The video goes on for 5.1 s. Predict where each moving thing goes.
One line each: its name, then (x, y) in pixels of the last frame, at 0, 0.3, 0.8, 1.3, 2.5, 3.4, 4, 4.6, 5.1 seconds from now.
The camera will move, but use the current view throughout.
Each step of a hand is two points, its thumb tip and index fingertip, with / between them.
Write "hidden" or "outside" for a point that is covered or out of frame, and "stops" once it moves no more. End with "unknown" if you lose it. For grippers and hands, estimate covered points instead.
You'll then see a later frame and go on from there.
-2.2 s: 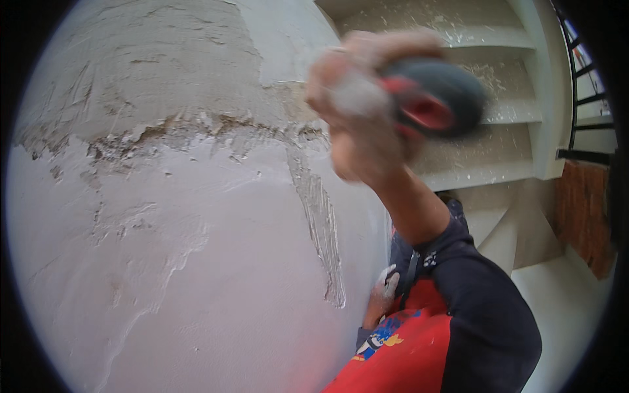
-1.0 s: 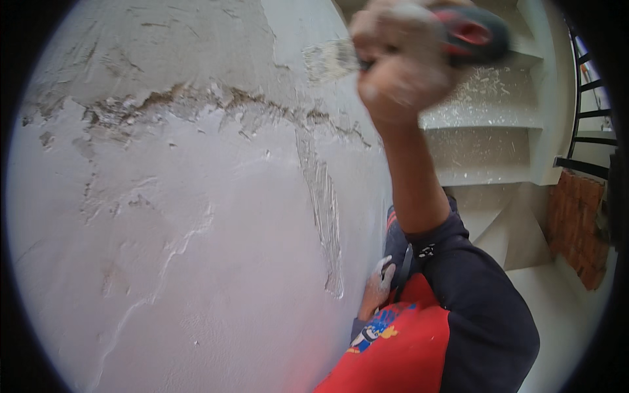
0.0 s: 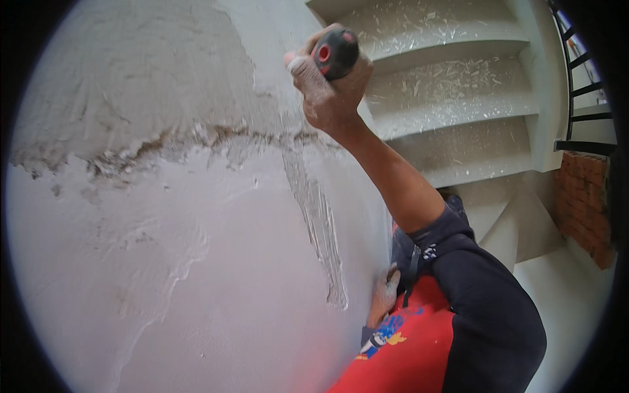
putty knife with black and red handle: (328, 57) (290, 100) (371, 73) (347, 81) (348, 77) (333, 67) (335, 24) outside (465, 133)
left hand: (398, 271)/(395, 264) (397, 272)/(395, 265) (397, 273)/(394, 267) (397, 271)/(395, 265) (396, 271)/(393, 263) (404, 265)/(400, 259) (414, 239)/(410, 234) (410, 243)/(406, 237) (405, 245)/(402, 240)
right hand: (296, 58)/(312, 61) (295, 84)/(304, 86) (320, 57)/(338, 60) (316, 82)/(331, 75) (315, 67)/(327, 69) (305, 47)/(310, 44) (325, 17)/(333, 17) outside (456, 118)/(457, 122)

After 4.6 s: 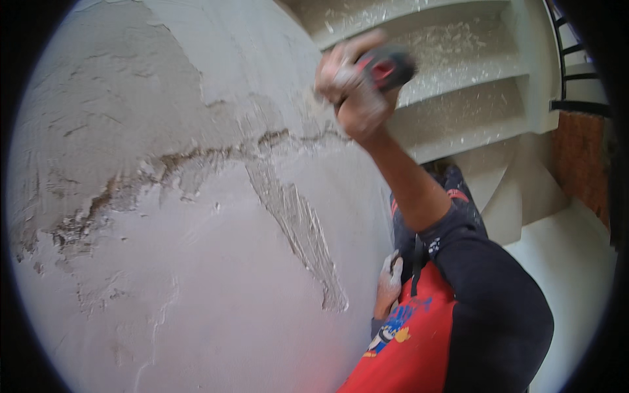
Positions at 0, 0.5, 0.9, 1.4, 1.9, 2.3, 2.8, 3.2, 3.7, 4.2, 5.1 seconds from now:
putty knife with black and red handle: (366, 75) (446, 148) (516, 199) (517, 217) (516, 200) (514, 186) (511, 170) (534, 34) hidden hidden hidden
left hand: (399, 259)/(396, 251) (395, 258)/(393, 252) (391, 251)/(388, 245) (402, 243)/(401, 241) (402, 249)/(400, 243) (402, 219)/(401, 220) (410, 197)/(402, 197) (429, 181)/(416, 179) (372, 114)/(369, 117) (99, 46)/(143, 31) (119, 62)/(168, 57)
right hand: (316, 60)/(331, 62) (436, 134)/(438, 137) (510, 199)/(515, 194) (509, 218)/(512, 218) (501, 242)/(505, 239) (503, 230)/(507, 227) (511, 174)/(514, 171) (529, 36)/(531, 37) unknown

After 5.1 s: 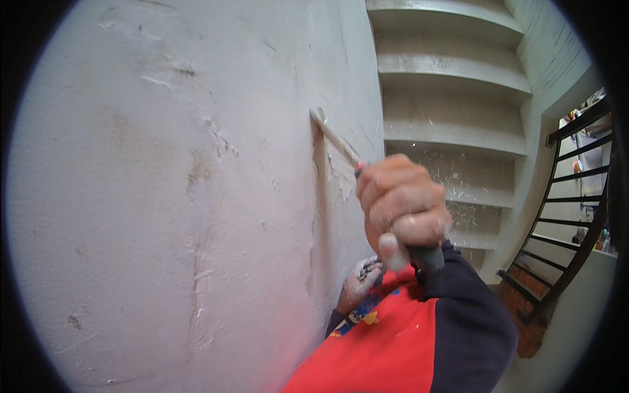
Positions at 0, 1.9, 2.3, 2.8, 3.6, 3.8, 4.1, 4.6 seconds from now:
putty knife with black and red handle: (362, 170) (380, 193) (377, 178) (398, 162) (411, 188) (394, 209) (364, 230) (385, 198)
left hand: (377, 273)/(374, 260) (378, 279)/(376, 267) (377, 278)/(376, 269) (379, 276)/(376, 264) (381, 277)/(381, 266) (380, 271)/(382, 261) (376, 263)/(374, 249) (382, 313)/(389, 290)
right hand: (387, 249)/(403, 236) (394, 249)/(410, 249) (371, 226)/(387, 226) (396, 163)/(399, 162) (432, 192)/(418, 189) (407, 227)/(407, 210) (388, 265)/(383, 239) (338, 186)/(366, 183)

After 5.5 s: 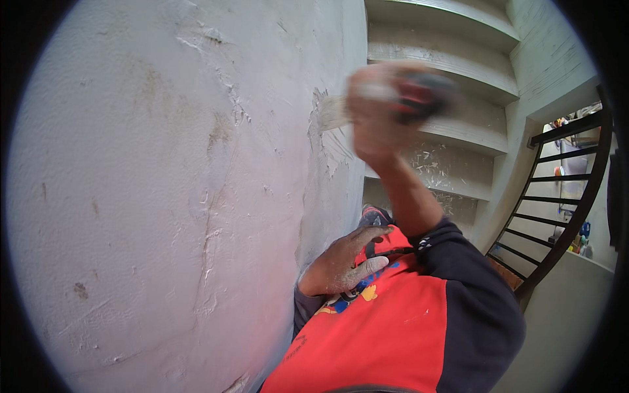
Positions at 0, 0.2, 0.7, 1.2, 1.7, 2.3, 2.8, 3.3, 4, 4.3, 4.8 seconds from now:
putty knife with black and red handle: (383, 102) (390, 98) (369, 49) (400, 54) (362, 48) (385, 34) (438, 83) (387, 91) (430, 150) (406, 159) (366, 193)
left hand: (384, 262)/(385, 231) (382, 260)/(383, 230) (379, 257)/(381, 228) (379, 258)/(379, 229) (381, 254)/(382, 225) (383, 253)/(382, 225) (383, 254)/(382, 226) (386, 254)/(383, 227) (381, 255)/(378, 231) (376, 263)/(376, 255) (372, 262)/(370, 256)
right hand: (354, 76)/(373, 84) (368, 65)/(393, 69) (340, 32)/(361, 38) (422, 28)/(396, 28) (342, 37)/(356, 33) (382, 20)/(386, 21) (425, 69)/(446, 45) (356, 85)/(387, 74) (429, 124)/(447, 127) (380, 147)/(422, 151) (335, 176)/(366, 189)

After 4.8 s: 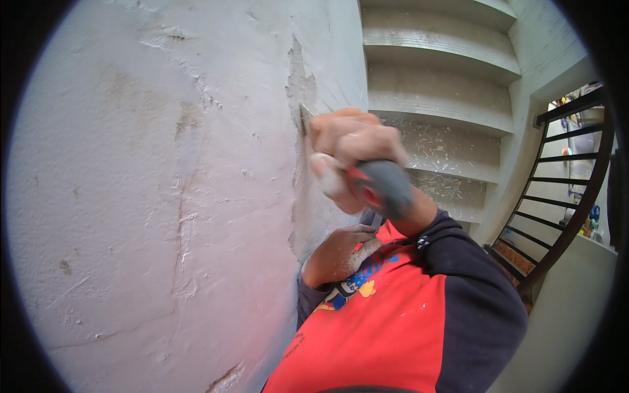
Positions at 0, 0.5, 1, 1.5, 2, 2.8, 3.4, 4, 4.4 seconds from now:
putty knife with black and red handle: (354, 169) (372, 168) (407, 72) (426, 63) (345, 27) outside (384, 5) (413, 25) (366, 53)
left hand: (376, 247)/(375, 241) (377, 245)/(377, 242) (380, 242)/(381, 238) (381, 238)/(380, 231) (382, 239)/(380, 228) (381, 231)/(379, 220) (376, 230)/(374, 217) (378, 230)/(375, 213) (378, 229)/(374, 211)
right hand: (319, 154)/(353, 164) (342, 174)/(372, 178) (405, 55)/(435, 52) (351, 11)/(392, 5) (314, 23)/(330, 14) outside outside (542, 82)/(502, 27) (363, 38)/(390, 23)

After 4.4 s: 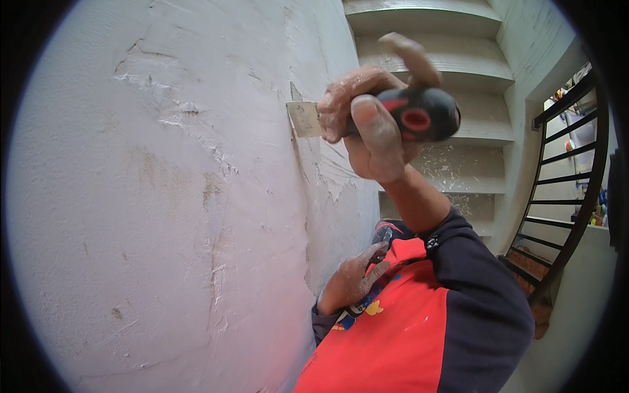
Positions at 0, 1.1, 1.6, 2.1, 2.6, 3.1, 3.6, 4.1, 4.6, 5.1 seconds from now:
putty knife with black and red handle: (364, 116) (389, 70) (397, 92) (373, 106) (361, 87) (415, 66) (359, 68) (340, 48) (372, 53) (392, 41)
right hand: (359, 100)/(386, 77) (358, 30)/(364, 37) (385, 60)/(377, 59) (366, 75)/(379, 65) (370, 59)/(369, 63) (366, 26)/(401, 21) (337, 41)/(352, 40) (320, 40)/(339, 41) (350, 37)/(364, 30) (373, 27)/(389, 24)

